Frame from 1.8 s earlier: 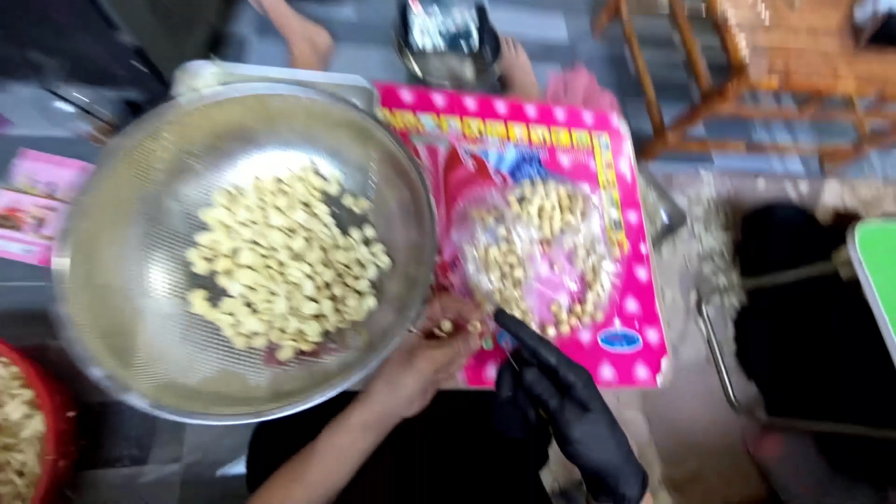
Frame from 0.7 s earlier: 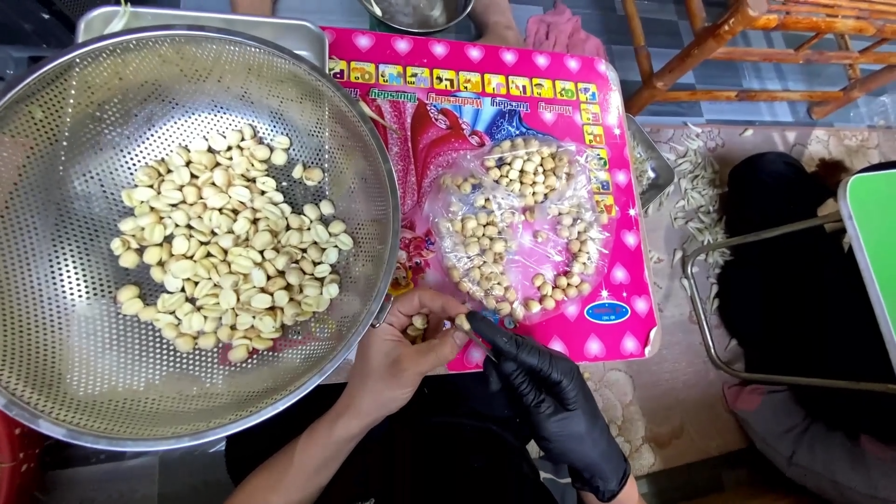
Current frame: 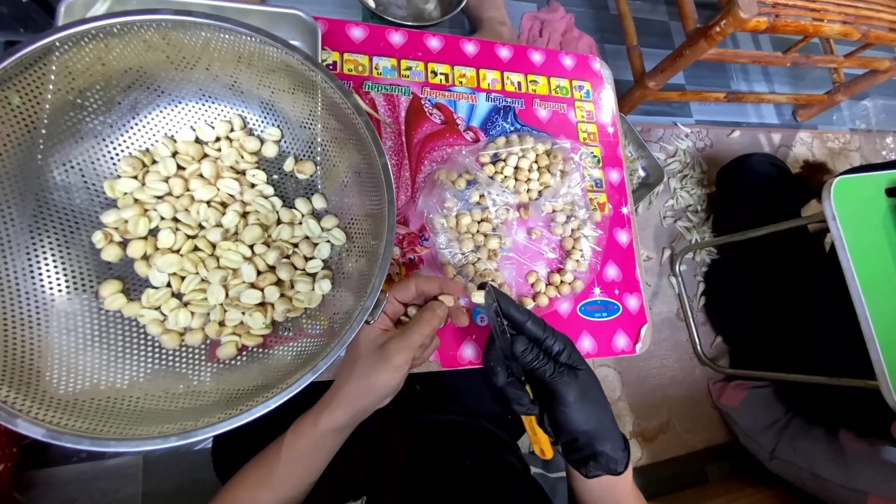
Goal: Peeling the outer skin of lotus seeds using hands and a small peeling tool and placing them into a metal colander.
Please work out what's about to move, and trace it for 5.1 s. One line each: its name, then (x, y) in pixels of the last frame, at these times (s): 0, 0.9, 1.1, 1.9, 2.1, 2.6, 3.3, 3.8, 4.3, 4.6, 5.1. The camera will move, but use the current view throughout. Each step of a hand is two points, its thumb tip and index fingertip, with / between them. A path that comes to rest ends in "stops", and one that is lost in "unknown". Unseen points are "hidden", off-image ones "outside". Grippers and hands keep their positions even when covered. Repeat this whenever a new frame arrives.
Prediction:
small knife with yellow handle: (512, 361) (542, 172) (537, 171) (506, 284) (495, 320) (485, 332) (492, 336) (486, 346) (521, 361) (526, 362) (502, 343)
pale lotus seed: hidden hidden hidden (506, 323) (481, 310) (469, 306) (476, 313) (470, 324) (469, 308) (459, 304) (475, 303)
left hand: (444, 309)/(462, 292) (421, 456)/(383, 461) (315, 397)/(277, 409) (502, 339)/(502, 312) (478, 323)/(482, 302) (467, 321)/(473, 296) (481, 331)/(485, 306) (467, 350)/(476, 322) (469, 327)/(480, 296) (464, 319)/(477, 296) (466, 308)/(475, 302)
right hand: (514, 340)/(491, 298) (533, 190)/(545, 161) (531, 188)/(544, 165) (507, 334)/(513, 313) (501, 346)/(496, 303) (496, 357)/(488, 303) (501, 358)/(489, 315) (499, 370)/(483, 331) (519, 337)/(494, 301) (525, 336)/(496, 300) (509, 343)/(488, 305)

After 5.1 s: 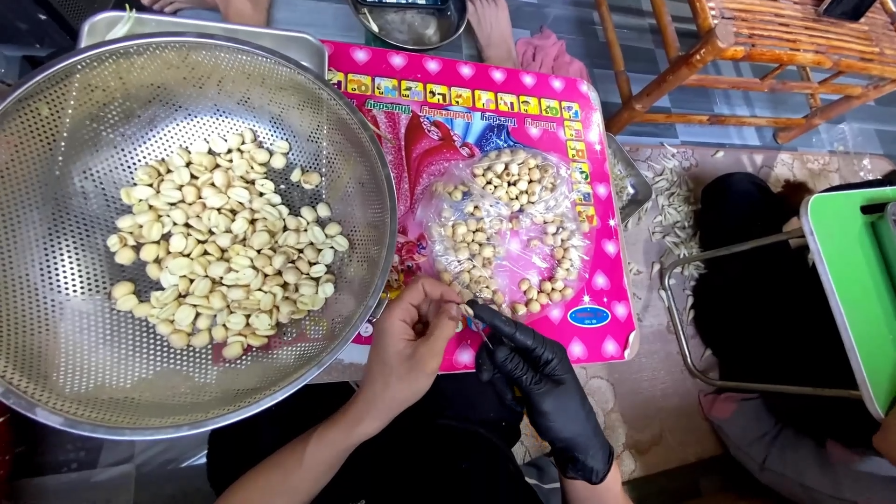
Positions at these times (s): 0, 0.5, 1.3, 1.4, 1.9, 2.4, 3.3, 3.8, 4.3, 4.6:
small knife with yellow handle: (491, 347) (498, 367) (505, 365) (503, 365) (530, 287) (556, 211) (477, 352) (477, 353) (477, 348) (477, 339)
left hand: (456, 313)/(464, 308) (457, 317)/(461, 317) (448, 302)/(455, 326) (463, 312)/(462, 322) (418, 288)/(432, 326) (431, 303)/(437, 334) (462, 338)/(455, 316) (456, 333)/(461, 315) (452, 321)/(459, 303) (459, 325)/(459, 309)
right hand: (497, 347)/(478, 312) (497, 344)/(475, 313) (502, 342)/(483, 306) (499, 344)/(480, 308) (530, 277)/(520, 274) (532, 229)/(543, 214) (485, 368)/(473, 310) (485, 366)/(468, 319) stops

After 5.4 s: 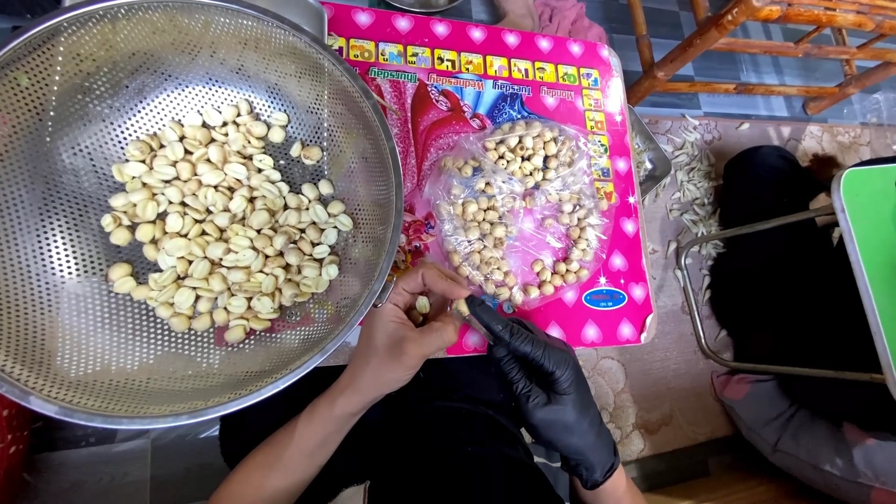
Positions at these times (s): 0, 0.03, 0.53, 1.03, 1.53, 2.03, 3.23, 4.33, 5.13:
small knife with yellow handle: (482, 330) (483, 332) (515, 359) (553, 219) (532, 183) (550, 204) (491, 331) (497, 331) (513, 334)
pale lotus seed: hidden hidden hidden hidden hidden (529, 201) (472, 303) (472, 307) (462, 293)
left hand: (453, 326)/(461, 307) (453, 324)/(462, 308) (456, 309)/(469, 287) (433, 288)/(449, 282) (441, 293)/(460, 288) (443, 291)/(460, 288) (469, 320)/(470, 301) (472, 325)/(469, 305) (458, 311)/(474, 284)
right hand: (495, 357)/(474, 308) (496, 357)/(475, 308) (512, 333)/(487, 289) (530, 230)/(540, 205) (522, 204)/(529, 179) (531, 218)/(533, 202) (507, 352)/(488, 301) (513, 355)/(487, 307) (518, 346)/(494, 300)

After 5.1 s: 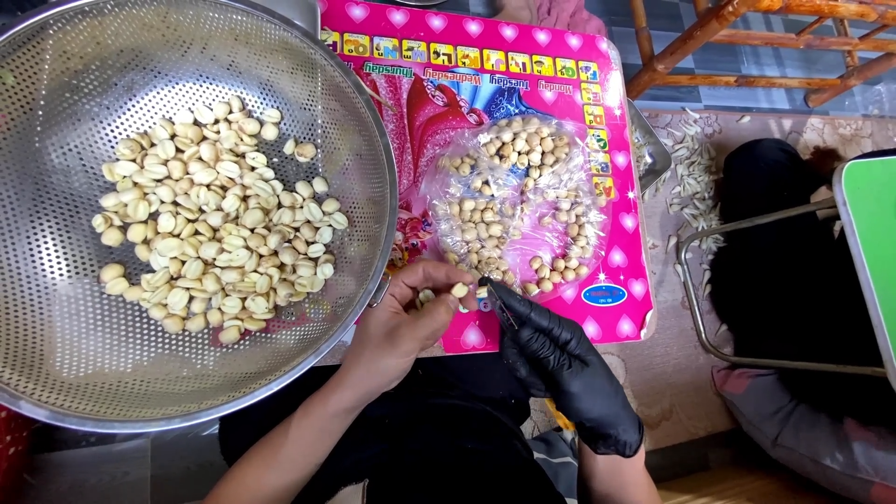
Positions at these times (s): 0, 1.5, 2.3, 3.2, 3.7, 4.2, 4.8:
small knife with yellow handle: (512, 330) (497, 319) (487, 310) (499, 320) (545, 258) (592, 197) (540, 154)
pale lotus seed: (459, 290) (470, 300) (457, 298) (476, 304) (477, 306) hidden hidden
left hand: (456, 308)/(471, 281) (464, 316)/(470, 301) (469, 313)/(469, 302) (473, 308)/(473, 308) (476, 311)/(470, 313) (240, 334)/(252, 331) (495, 354)/(514, 331)
right hand: (517, 343)/(493, 296) (513, 344)/(489, 297) (505, 325)/(487, 292) (522, 340)/(499, 307) (535, 336)/(505, 292) (578, 209)/(572, 181) (537, 171)/(548, 163)

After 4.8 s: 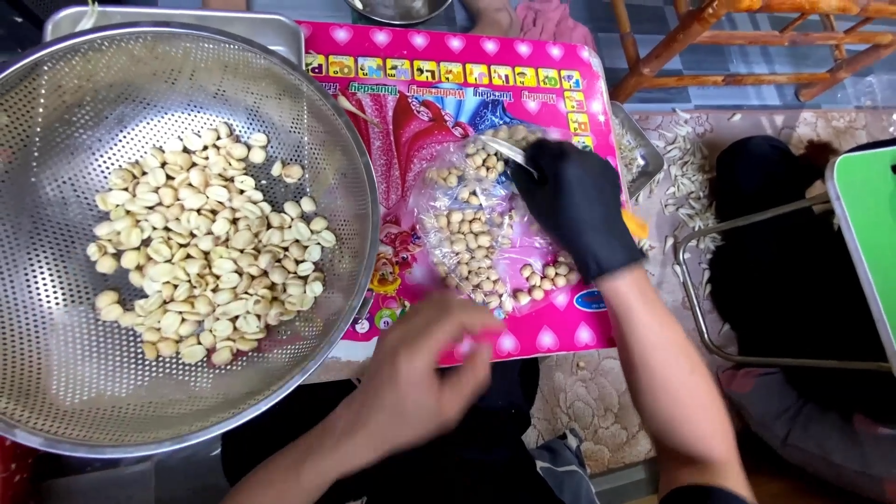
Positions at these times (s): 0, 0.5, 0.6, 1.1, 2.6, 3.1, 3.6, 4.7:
small knife with yellow handle: (521, 160) (490, 316) (482, 303) (479, 316) (484, 304) (480, 315) (516, 242) (549, 264)
pale lotus seed: hidden (472, 301) (463, 295) (455, 295) (460, 282) (450, 291) hidden hidden
left hand: (480, 353)/(495, 330) (468, 314)/(473, 289) (462, 309)/(469, 280) (457, 311)/(456, 288) (458, 296)/(461, 283) (447, 293)/(464, 297) (444, 289)/(464, 294) (430, 310)/(456, 296)
right hand: (519, 176)/(529, 168) (476, 323)/(479, 299) (482, 342)/(472, 291) (493, 337)/(472, 293) (499, 310)/(480, 275) (494, 322)/(471, 288) (502, 254)/(515, 244) (524, 280)/(549, 278)

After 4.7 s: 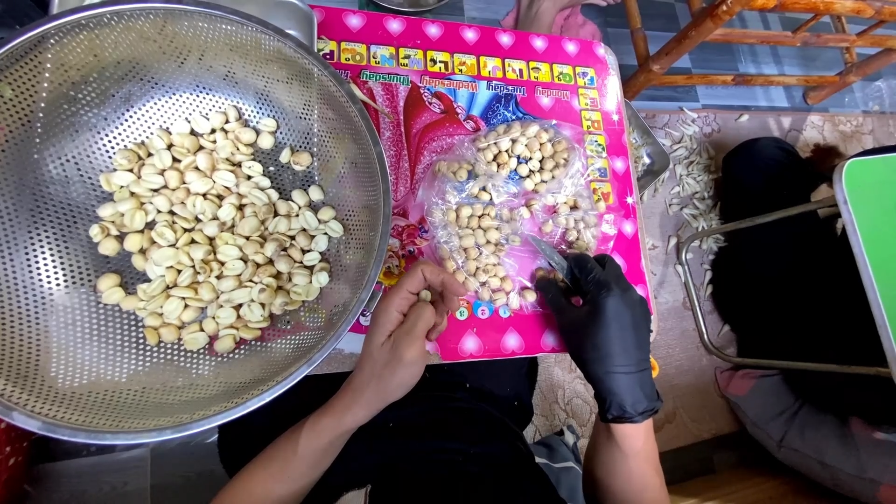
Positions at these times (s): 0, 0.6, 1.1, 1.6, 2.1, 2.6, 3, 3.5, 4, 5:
small knife with yellow handle: (559, 266) (560, 282) (561, 288) (541, 267) (539, 340) (515, 324) (497, 313) (489, 328) (488, 330) (508, 324)
pale lotus seed: hidden hidden hidden hidden (496, 327) (477, 315) (466, 300) (469, 304) (466, 309) (481, 291)
left hand: (437, 311)/(464, 298) (437, 300)/(465, 297) (440, 297)/(469, 296) (456, 322)/(480, 321) (488, 337)/(485, 336) (477, 331)/(479, 324) (468, 318)/(470, 297) (471, 327)/(468, 302) (462, 335)/(463, 309) (449, 290)/(470, 285)
right hand: (532, 282)/(558, 281) (545, 299)/(558, 280) (554, 302)/(559, 284) (535, 286)/(543, 260) (501, 340)/(496, 317) (509, 339)/(485, 306) (510, 330)/(498, 281) (506, 350)/(490, 305) (509, 347)/(488, 309) (517, 328)/(494, 293)

